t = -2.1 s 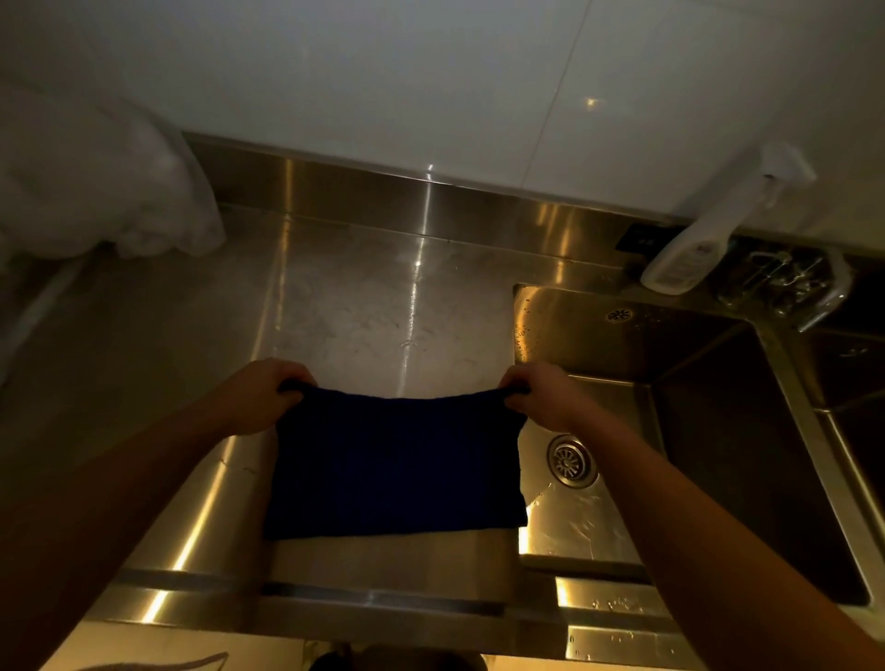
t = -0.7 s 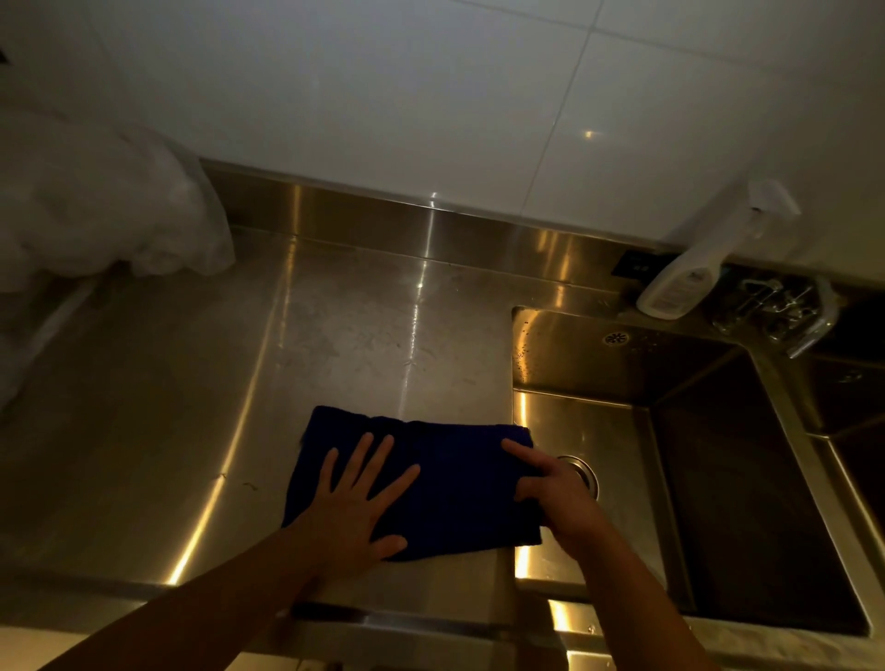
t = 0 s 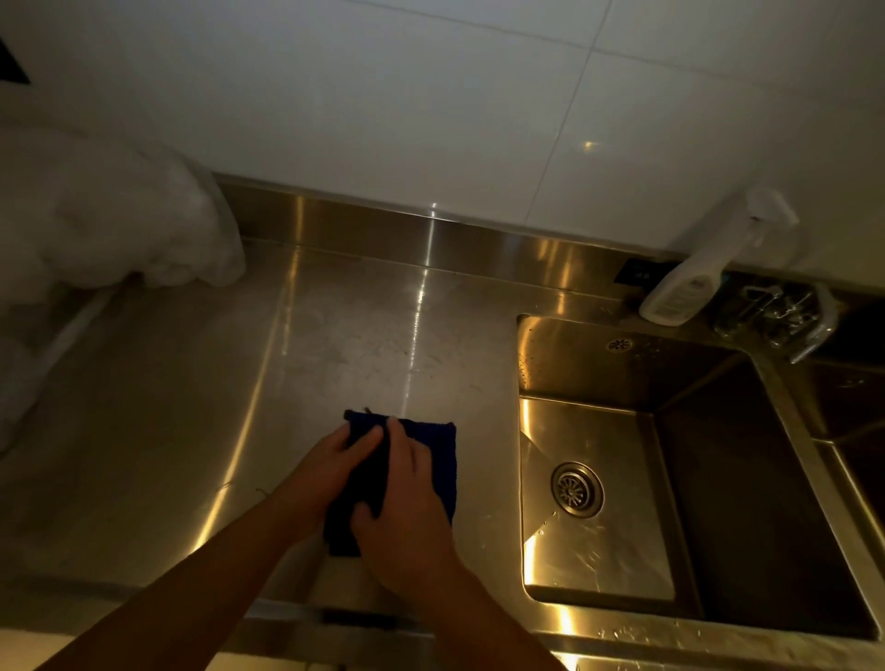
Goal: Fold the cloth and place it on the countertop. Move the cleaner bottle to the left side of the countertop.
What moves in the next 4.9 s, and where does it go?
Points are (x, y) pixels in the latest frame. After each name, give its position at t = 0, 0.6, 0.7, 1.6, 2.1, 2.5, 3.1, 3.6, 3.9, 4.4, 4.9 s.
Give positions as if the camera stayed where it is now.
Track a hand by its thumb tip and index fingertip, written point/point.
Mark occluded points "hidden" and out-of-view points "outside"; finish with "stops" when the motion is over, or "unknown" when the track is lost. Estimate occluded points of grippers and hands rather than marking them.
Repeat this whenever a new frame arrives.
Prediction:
dark blue cloth: (391, 481) (388, 477) (387, 477) (380, 464) stops
white spray bottle: (705, 268) (705, 268) (705, 268) (705, 268) (705, 268) (705, 268) (705, 268) (705, 264) (698, 264) (727, 277) (742, 326)
left hand: (386, 432)/(397, 427) (390, 501)/(389, 449) (390, 500)/(387, 449) (625, 461)/(628, 439) (753, 442)/(755, 427) (792, 433)/(793, 419) (738, 316)/(725, 287) (713, 299)/(685, 262) (706, 287)/(686, 253) (746, 299)/(713, 266) (775, 342)/(735, 312)
right hand: (360, 493)/(397, 410) (398, 531)/(405, 481) (398, 540)/(406, 499) (735, 493)/(731, 457) (849, 479)/(828, 447) outside outside outside outside outside outside

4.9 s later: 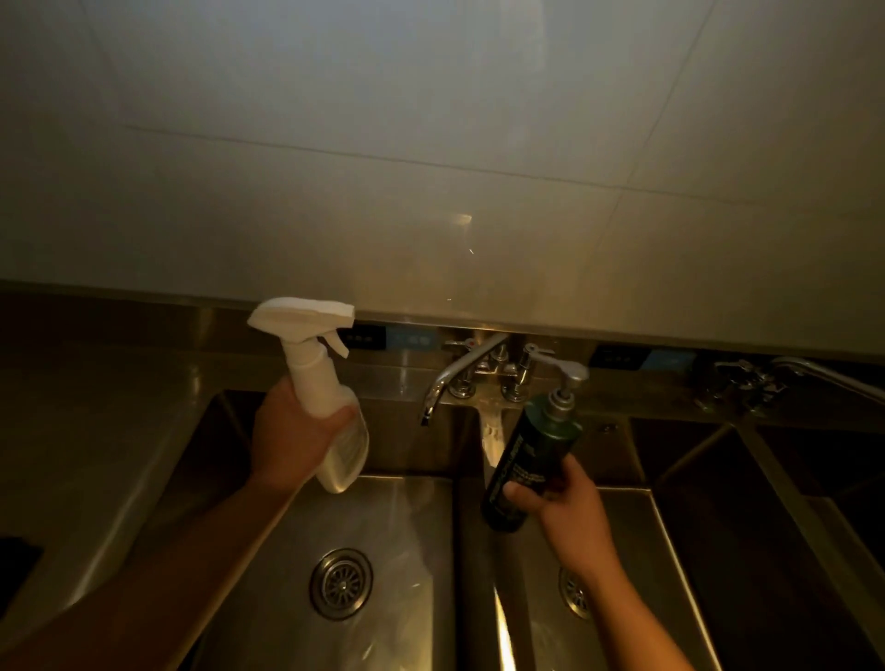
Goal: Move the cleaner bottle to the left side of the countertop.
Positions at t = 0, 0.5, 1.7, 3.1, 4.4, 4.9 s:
white spray bottle: (321, 394) (283, 459) (81, 497) outside outside outside
dark green pump bottle: (532, 451) (481, 503) (277, 534) (10, 442) (34, 431) (40, 427)
left hand: (357, 410)/(324, 379) (318, 474)/(289, 429) (108, 504)/(105, 458) outside outside outside
right hand: (506, 491)/(532, 444) (452, 547)/(479, 490) (249, 585)/(290, 516) outside/(37, 441) (4, 475)/(52, 428) (2, 473)/(64, 422)

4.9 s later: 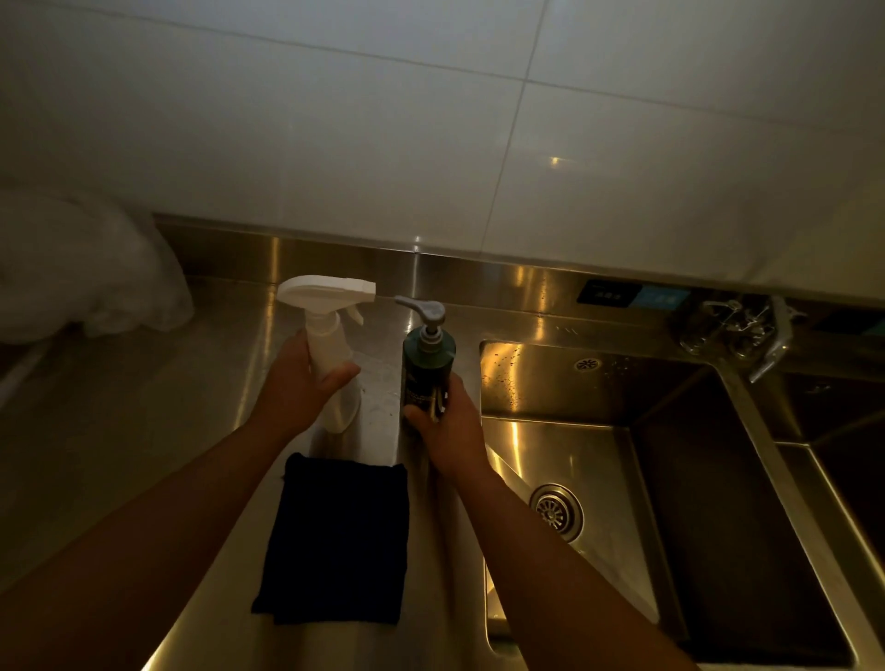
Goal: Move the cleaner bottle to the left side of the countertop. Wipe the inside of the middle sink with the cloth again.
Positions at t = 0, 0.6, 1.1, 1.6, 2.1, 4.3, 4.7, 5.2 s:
dark blue cloth: (336, 540) (336, 540) (351, 538) (347, 536) (423, 540) (506, 471) (510, 445) (524, 446)
left hand: (357, 367)/(335, 338) (343, 515)/(318, 490) (341, 539)/(281, 508) (333, 537)/(270, 540) (427, 529)/(413, 494) (503, 454)/(492, 436) (503, 463)/(492, 435) (538, 457)/(526, 428)
right hand: (404, 410)/(431, 367) (439, 567)/(423, 536) (613, 581)/(609, 559) (633, 598)/(643, 552) (591, 535)/(597, 497) (484, 509)/(479, 470) (535, 436)/(527, 416) (617, 473)/(611, 456)

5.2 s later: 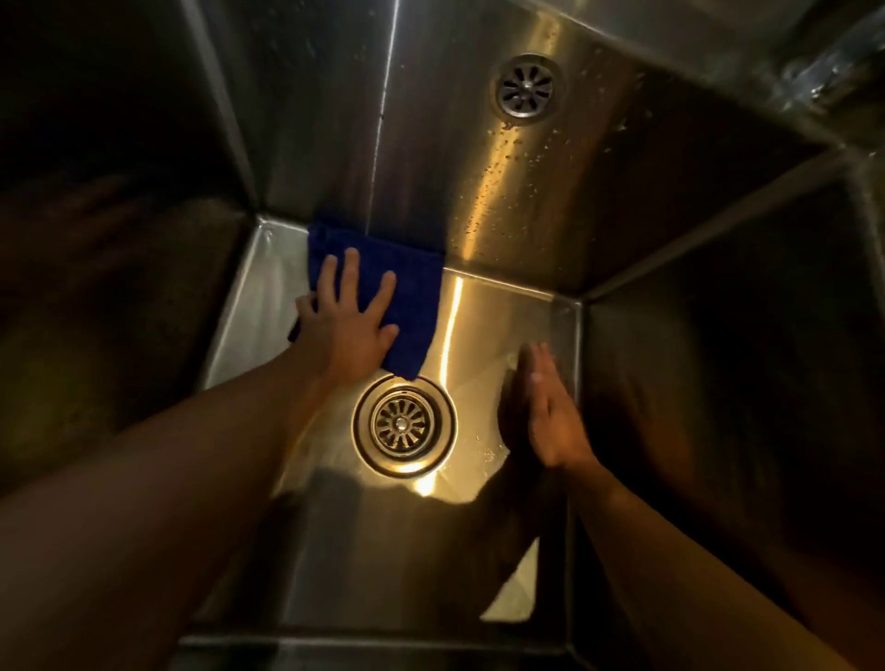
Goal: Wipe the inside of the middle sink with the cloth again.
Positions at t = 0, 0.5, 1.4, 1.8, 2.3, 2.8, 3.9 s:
dark blue cloth: (373, 297) (513, 484) (249, 466) (293, 635) hidden hidden hidden
left hand: (397, 323)/(388, 266) (515, 503)/(551, 473) (230, 484)/(257, 426) (283, 604)/(304, 532) unknown
right hand: (533, 371)/(534, 341) (525, 326)/(534, 298) (491, 365)/(522, 317) (469, 429)/(477, 419) (331, 524)/(359, 473) unknown

